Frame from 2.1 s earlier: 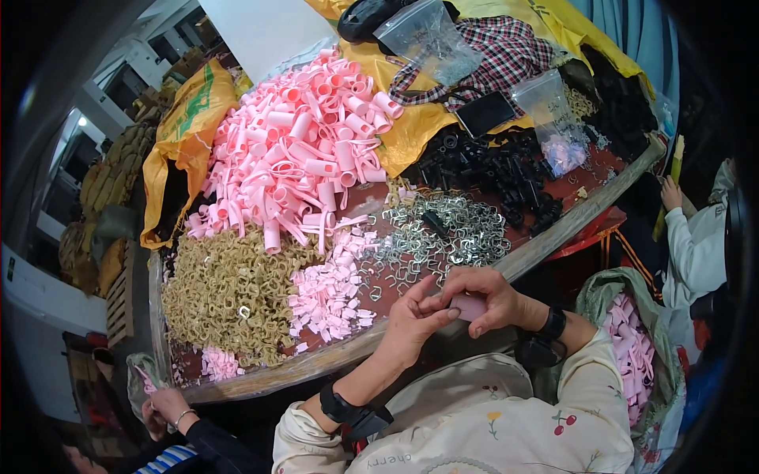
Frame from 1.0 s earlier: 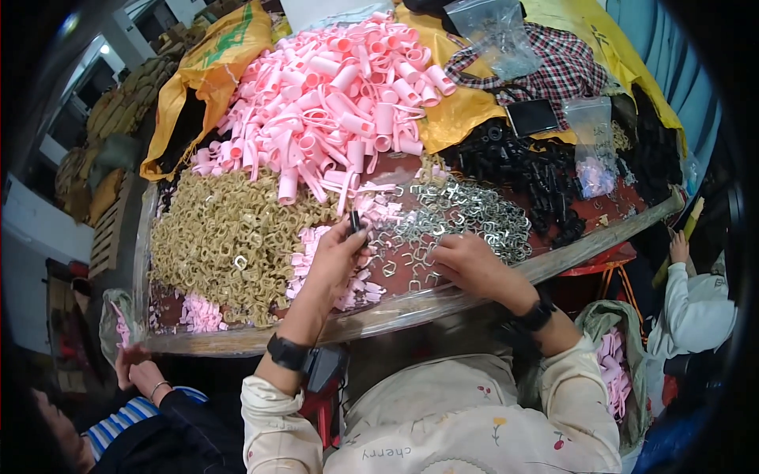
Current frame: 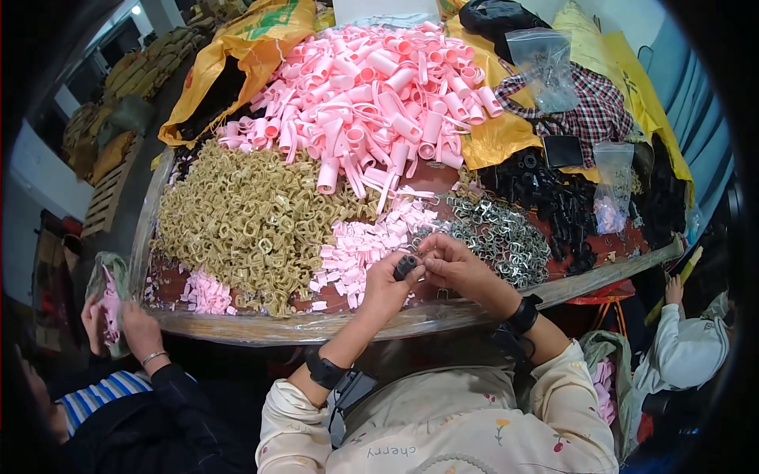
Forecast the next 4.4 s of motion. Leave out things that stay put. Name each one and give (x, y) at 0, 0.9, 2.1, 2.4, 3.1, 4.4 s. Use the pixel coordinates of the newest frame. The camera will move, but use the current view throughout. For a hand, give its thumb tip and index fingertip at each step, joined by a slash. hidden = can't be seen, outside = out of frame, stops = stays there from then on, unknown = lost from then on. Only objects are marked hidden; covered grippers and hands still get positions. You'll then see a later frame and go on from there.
black plastic valve core: (404, 267) (396, 259) (421, 282) (426, 273) (417, 267) (413, 258)
left hand: (421, 269)/(419, 264) (415, 260)/(415, 266) (420, 289)/(432, 282) (419, 286)/(431, 281) (405, 274)/(417, 270) (399, 268)/(411, 261)
right hand: (425, 261)/(422, 254) (429, 271)/(427, 266) (431, 296)/(433, 291) (431, 293)/(434, 290) (479, 238)/(485, 238) (439, 276)/(440, 276)

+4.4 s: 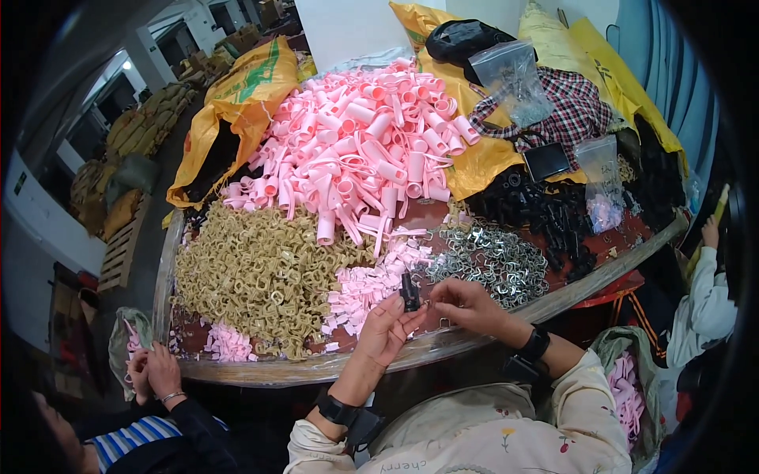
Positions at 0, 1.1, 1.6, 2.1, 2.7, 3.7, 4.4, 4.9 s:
black plastic valve core: (409, 293) (413, 300) (412, 300) (377, 287) (376, 292) (396, 299) (395, 297) (401, 301)
tan plastic ring clip: hidden hidden hidden hidden (398, 266) (410, 306) (408, 297) (402, 310)
left hand: (399, 303)/(410, 295) (405, 312)/(416, 304) (405, 314)/(413, 309) (369, 298)/(379, 293) (366, 304)/(375, 292) (384, 312)/(392, 300) (386, 308)/(396, 298) (389, 312)/(400, 304)
right hand: (437, 305)/(438, 305) (424, 314)/(426, 309) (416, 316)/(419, 311) (378, 262)/(378, 254) (400, 271)/(395, 265) (411, 296)/(409, 297) (414, 289)/(406, 284) (412, 307)/(400, 300)

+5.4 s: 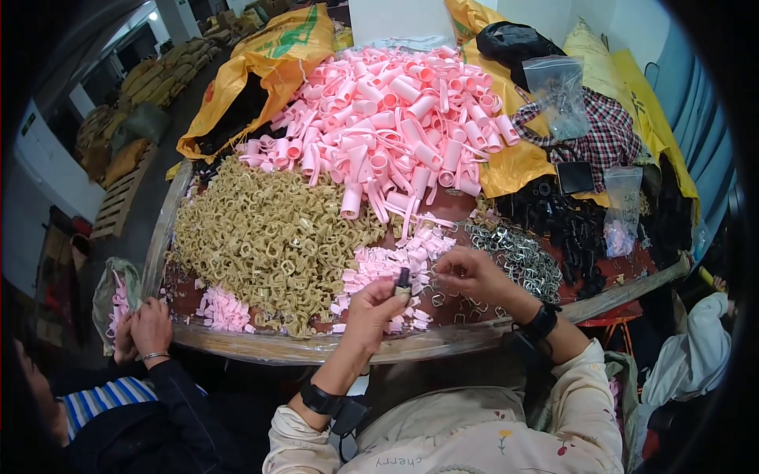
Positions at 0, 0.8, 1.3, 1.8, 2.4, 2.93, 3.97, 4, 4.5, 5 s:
black plastic valve core: (402, 283) (385, 276) (393, 269) (396, 285) (384, 285) (341, 256) (389, 292) (390, 291) (392, 292) hidden
tan plastic ring clip: (402, 293) (387, 284) (395, 278) hidden hidden (339, 264) hidden hidden hidden hidden
pink plastic sleeve with handle: (351, 200) (351, 200) (351, 200) (351, 200) (351, 200) (356, 202) (415, 288) (415, 288) (399, 289) (452, 328)
left hand: (401, 297)/(401, 289) (380, 284)/(385, 276) (388, 279)/(392, 268) (388, 286)/(396, 277) (374, 278)/(389, 273) (335, 262)/(344, 259) (377, 291)/(382, 276) (379, 291)/(384, 276) (389, 298)/(378, 274) (434, 315)/(413, 267)
right hand: (439, 281)/(440, 271) (417, 246)/(417, 241) (406, 270)/(396, 259) (403, 286)/(397, 274) (389, 286)/(382, 270) (370, 203)/(354, 190) (406, 286)/(394, 275) (406, 286)/(395, 275) (403, 278)/(391, 275) (440, 365)/(418, 311)

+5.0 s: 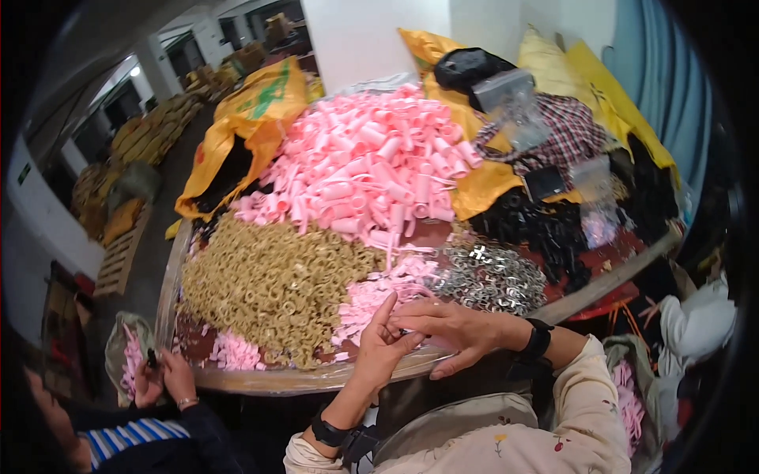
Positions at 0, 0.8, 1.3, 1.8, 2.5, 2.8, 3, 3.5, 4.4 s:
pink plastic sleeve with handle: (436, 339) (619, 397) (537, 355) (548, 366) hidden hidden hidden hidden hidden
black smartphone: (544, 182) (544, 182) (544, 182) (544, 182) (544, 182) (544, 182) (545, 183) (544, 164) (555, 101)
yellow woven sack of black parts: (485, 187) (485, 187) (485, 187) (485, 187) (485, 187) (478, 186) (477, 186) (513, 159) (498, 136)
left hand: (421, 332)/(398, 293) (483, 308)/(478, 288) (544, 326)/(543, 285) (547, 341)/(544, 293) (509, 239)/(505, 213) (506, 201)/(512, 180) (504, 195)/(510, 181) (513, 153)/(516, 148) (471, 107)/(469, 108)
right hand: (430, 372)/(401, 327) (610, 400)/(621, 390) (515, 385)/(517, 348) (526, 391)/(528, 358) (576, 283)/(579, 266) (555, 231)/(559, 222) (553, 206)/(553, 207) (555, 176)/(556, 177) (563, 104)/(565, 104)

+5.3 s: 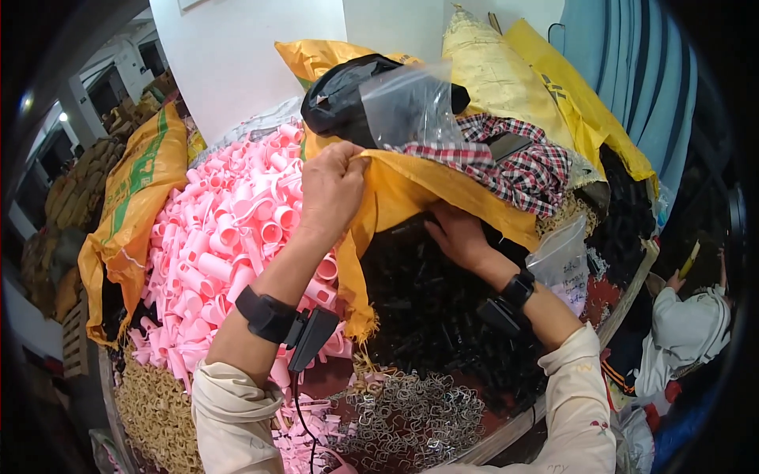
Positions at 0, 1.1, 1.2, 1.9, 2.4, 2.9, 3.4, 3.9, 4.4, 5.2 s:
yellow woven sack of black parts: (403, 187) (403, 197) (405, 197) (403, 228) (376, 262) stops
heap of black plastic parts: (445, 302) (442, 319) (440, 315) (444, 333) (453, 329) (442, 323) (426, 323) (428, 348) (422, 336) (418, 355)
heap of silver metal clips: (412, 418) (412, 418) (412, 418) (412, 418) (412, 418) (412, 418) (412, 418) (368, 429) (360, 405) (339, 410)
left hand: (363, 156)/(361, 154) (354, 171)/(352, 172) (359, 172)/(356, 172) (362, 245)/(353, 227) (503, 424)/(519, 391) (488, 414)/(507, 390) (469, 416)/(484, 395) (448, 447)/(457, 422) (431, 425)/(441, 402) (402, 444)/(401, 418)
right hand: (427, 228)/(432, 209) (445, 267)/(439, 229) (438, 240)/(442, 205) (406, 323)/(409, 286) (527, 359)/(540, 324) (507, 355)/(518, 327) (484, 357)/(490, 329) (484, 392)/(495, 358) (436, 414)/(417, 393) (404, 434)/(380, 420)

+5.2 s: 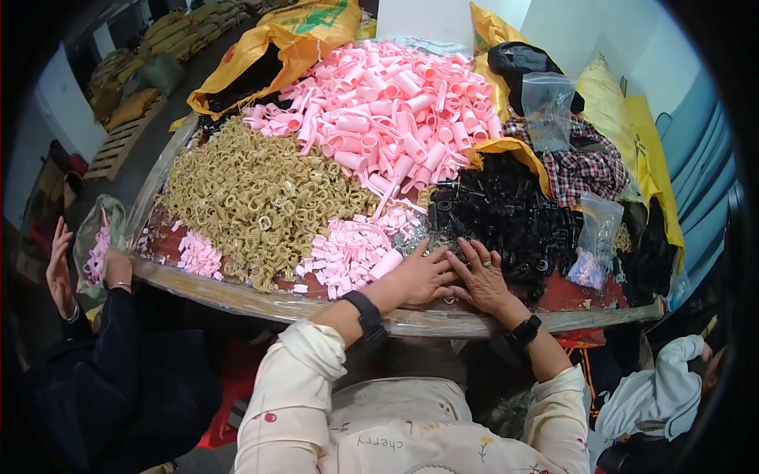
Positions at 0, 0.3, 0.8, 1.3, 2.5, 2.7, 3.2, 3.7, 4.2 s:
pink plastic sleeve with handle: (385, 264) (385, 264) (366, 255) (346, 244) (340, 259) stops
heap of silver metal clips: (415, 241) (415, 236) (417, 248) (442, 249) (447, 254) stops
black plastic valve core: hidden hidden hidden hidden hidden hidden hidden (436, 202) (422, 219)
left hand: (450, 293)/(461, 270) (448, 276)/(458, 257) (378, 274)/(387, 255) (349, 253)/(347, 232) (399, 283)/(394, 285) (408, 282)/(405, 293) (411, 277)/(409, 285) (442, 225)/(434, 211) (423, 227)/(426, 213)
right hand: (454, 287)/(450, 255) (456, 277)/(454, 247) (447, 278)/(438, 266) (413, 269)/(416, 269) (405, 292)/(414, 287) (411, 293)/(418, 287) (422, 288)/(425, 284) (446, 287)/(447, 286) (453, 277)/(454, 279)

